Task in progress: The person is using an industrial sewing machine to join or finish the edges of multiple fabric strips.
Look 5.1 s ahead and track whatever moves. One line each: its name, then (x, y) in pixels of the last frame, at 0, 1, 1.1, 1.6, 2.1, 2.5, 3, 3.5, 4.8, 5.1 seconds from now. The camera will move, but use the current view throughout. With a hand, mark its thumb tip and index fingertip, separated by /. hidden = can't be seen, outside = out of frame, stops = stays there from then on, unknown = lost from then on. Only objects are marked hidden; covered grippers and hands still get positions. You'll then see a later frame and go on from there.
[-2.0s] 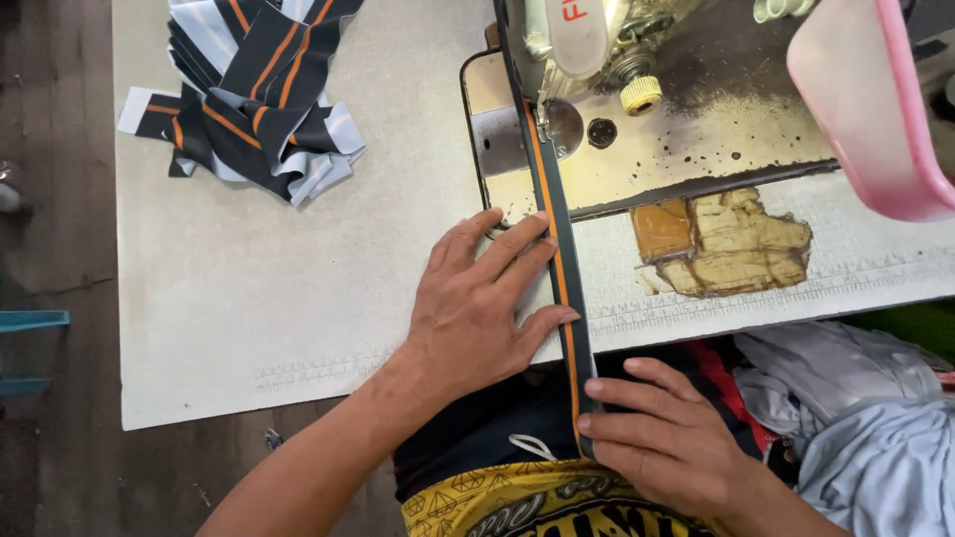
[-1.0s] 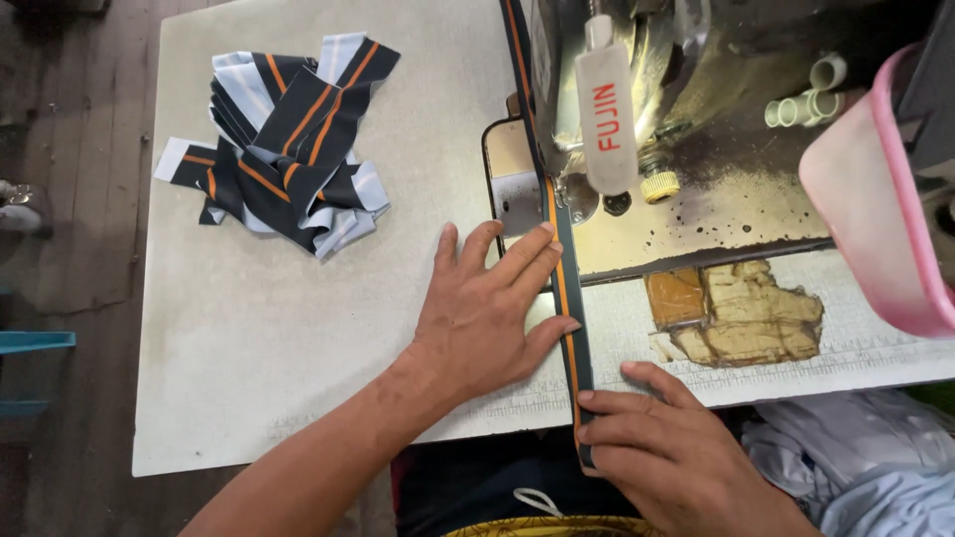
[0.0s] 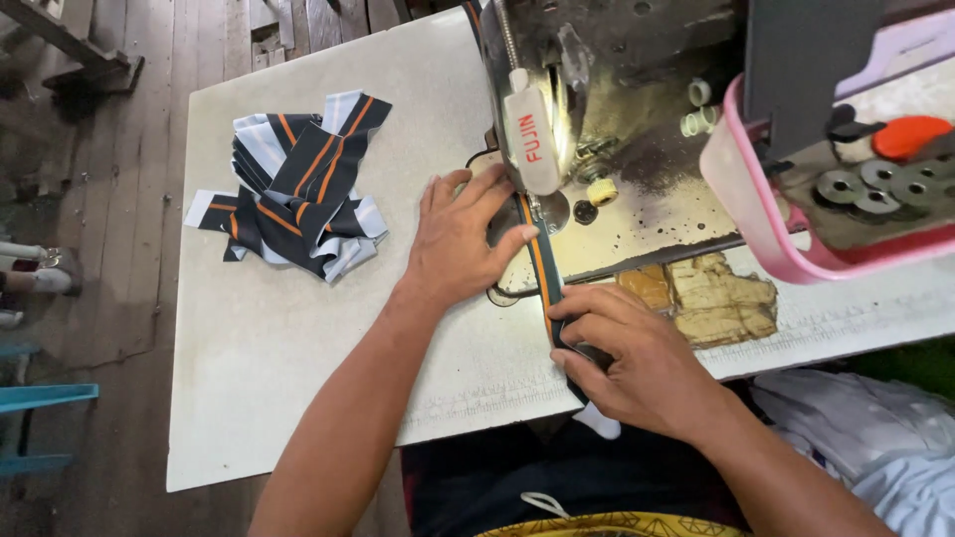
black fabric strip with orange stripe: (539, 254) (549, 301) (550, 302) (550, 300) (549, 298) (544, 279) (547, 256) (545, 249) stops
left hand: (531, 227)/(517, 181) (544, 303)/(538, 266) (546, 305)/(538, 267) (559, 326)/(541, 273) (561, 336)/(543, 280) (560, 326)/(542, 270) (550, 270)/(533, 219) (538, 234)/(523, 193) (540, 282)/(532, 245) (537, 281)/(532, 245)
right hand: (555, 355)/(567, 349) (593, 477)/(594, 477) (592, 478)/(590, 469) (591, 481)/(587, 484) (606, 499)/(602, 491) (604, 467)/(597, 479) (584, 396)/(577, 403) (572, 361)/(572, 367) (592, 352)/(566, 348) (608, 343)/(572, 340)

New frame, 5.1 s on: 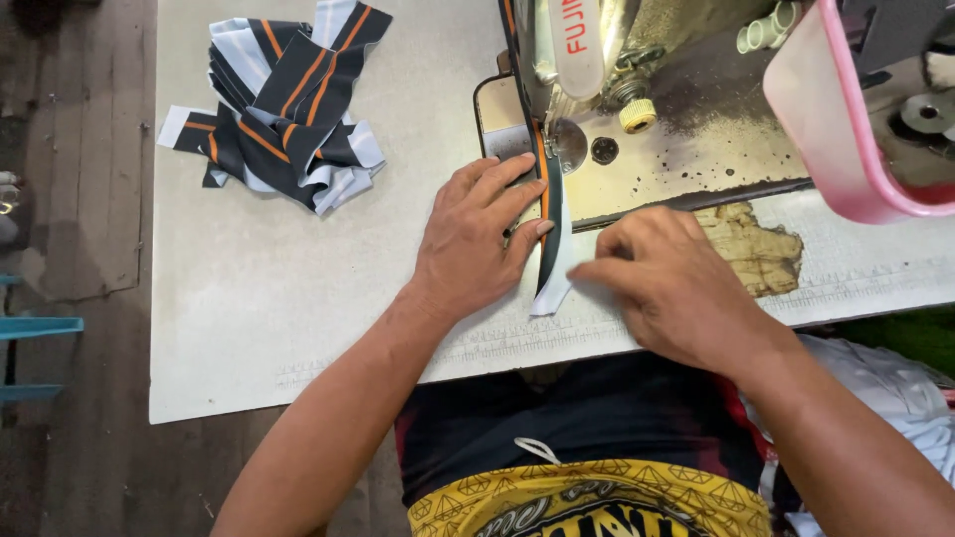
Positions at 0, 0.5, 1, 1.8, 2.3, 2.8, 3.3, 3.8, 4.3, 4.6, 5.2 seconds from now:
black fabric strip with orange stripe: (549, 186) (550, 192) (549, 191) (554, 202) (546, 179) (545, 184) (552, 173) (552, 170) (547, 146) stops
left hand: (545, 223)/(542, 183) (536, 218)/(539, 180) (536, 219)/(541, 184) (559, 248)/(547, 200) (560, 249)/(547, 203) (537, 219)/(535, 179) (553, 226)/(548, 190) (542, 179)/(542, 155) (544, 210)/(552, 188) (544, 211)/(552, 186) (533, 192)/(547, 169)
right hand: (616, 293)/(578, 288) (623, 283)/(585, 313) (631, 279)/(574, 274) (610, 317)/(575, 313) (607, 321)/(571, 317) (608, 322)/(572, 317) (602, 319)/(573, 311) (590, 280)/(571, 265) (593, 255)/(559, 242) (588, 258)/(561, 246) (587, 235)/(557, 218)

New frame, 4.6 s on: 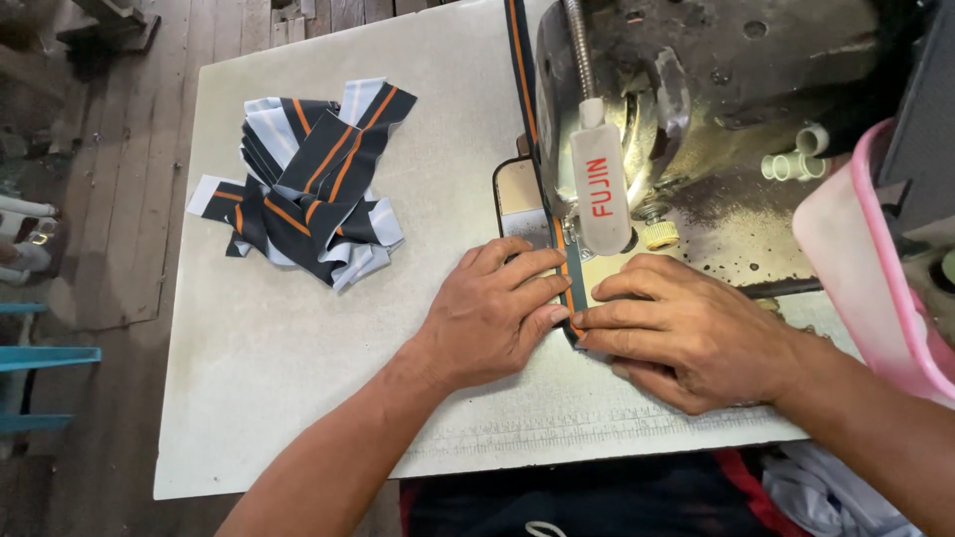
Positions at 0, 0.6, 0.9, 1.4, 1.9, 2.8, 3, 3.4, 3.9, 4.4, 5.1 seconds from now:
black fabric strip with orange stripe: (564, 246) (564, 244) (562, 241) (562, 239) (562, 239) (559, 241) (560, 239) (562, 239) (557, 236) (559, 230) (541, 190)
left hand: (563, 306)/(570, 278) (551, 282)/(565, 257) (556, 297)/(563, 280) (567, 313)/(570, 298) (566, 323)/(568, 303) (561, 325)/(566, 302) (540, 301)/(548, 267) (576, 350)/(572, 309) (572, 349)/(569, 311) (568, 331)/(565, 301) (559, 302)/(557, 268)
right hand: (608, 362)/(580, 347) (606, 333)/(576, 313) (608, 334)/(577, 310) (611, 335)/(580, 308) (616, 344)/(584, 314) (615, 336)/(586, 307) (617, 337)/(585, 308) (617, 337)/(585, 307) (619, 332)/(586, 303) (618, 329)/(585, 293) (604, 317)/(580, 252)

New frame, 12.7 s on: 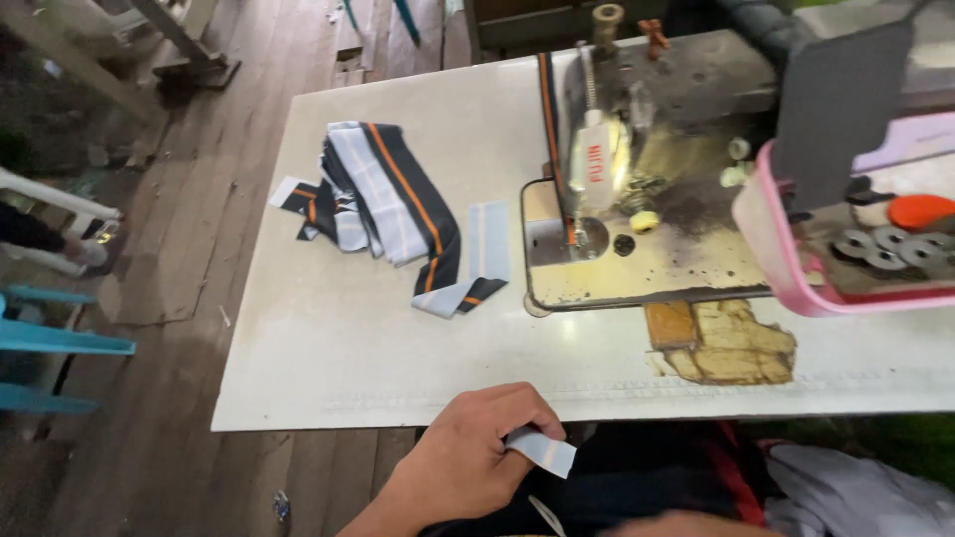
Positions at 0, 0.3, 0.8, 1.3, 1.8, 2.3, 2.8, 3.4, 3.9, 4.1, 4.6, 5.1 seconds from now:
black fabric strip with orange stripe: (543, 452) (556, 477) (608, 466) (643, 336) (598, 365) (602, 364) (600, 366) (592, 353) (592, 334) stops
left hand: (531, 439)/(556, 440) (548, 462)/(580, 462) (562, 405)/(572, 409) (572, 262)/(576, 271) (561, 271)/(556, 275) (570, 258)/(545, 267) (581, 273)/(553, 272) (574, 273)/(556, 269) (576, 294)/(573, 279) (575, 298)/(571, 281) (564, 289)/(563, 275) (565, 303)/(568, 274)
right hand: outside (694, 535)/outside (631, 506)/(633, 511) (667, 431)/(680, 414) (622, 456)/(632, 444) (616, 458)/(610, 452) (626, 481)/(618, 465) (596, 323)/(576, 298) (600, 315)/(578, 290) stops

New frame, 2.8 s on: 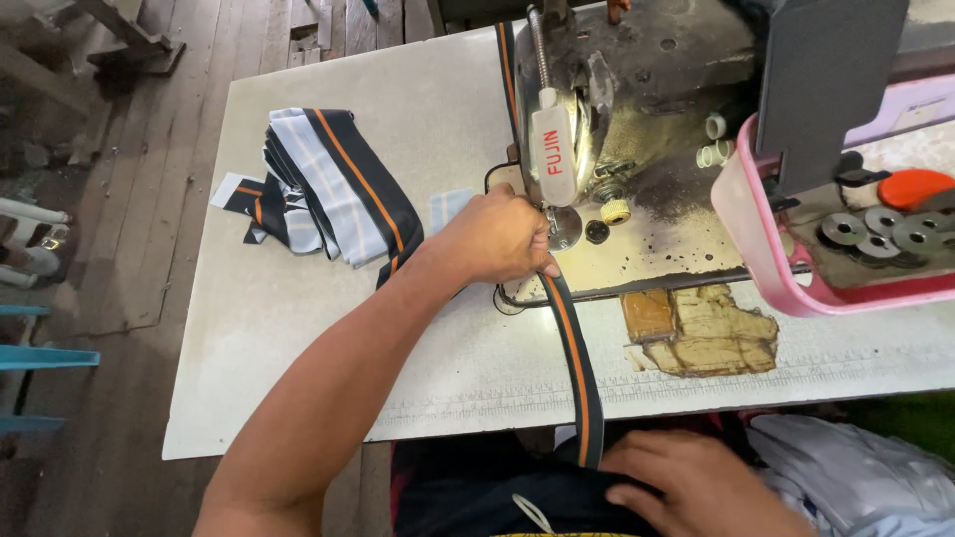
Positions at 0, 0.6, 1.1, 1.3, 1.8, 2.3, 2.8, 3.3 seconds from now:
black fabric strip with orange stripe: (579, 365) (570, 353) (568, 336) (568, 335) (563, 330) stops
left hand: (554, 267)/(524, 267) (547, 267)/(528, 263) (549, 292)/(546, 275) (548, 297)/(544, 277) (536, 287)/(536, 270) (539, 303)/(541, 269) (548, 314)/(545, 267) (542, 297)/(541, 254)
right hand: (610, 486)/(602, 468) (572, 322)/(550, 295) (576, 314)/(552, 287) (579, 310)/(552, 287) (578, 307)/(552, 281) (582, 308)/(557, 280) (584, 313)/(558, 277) (583, 318)/(558, 266)

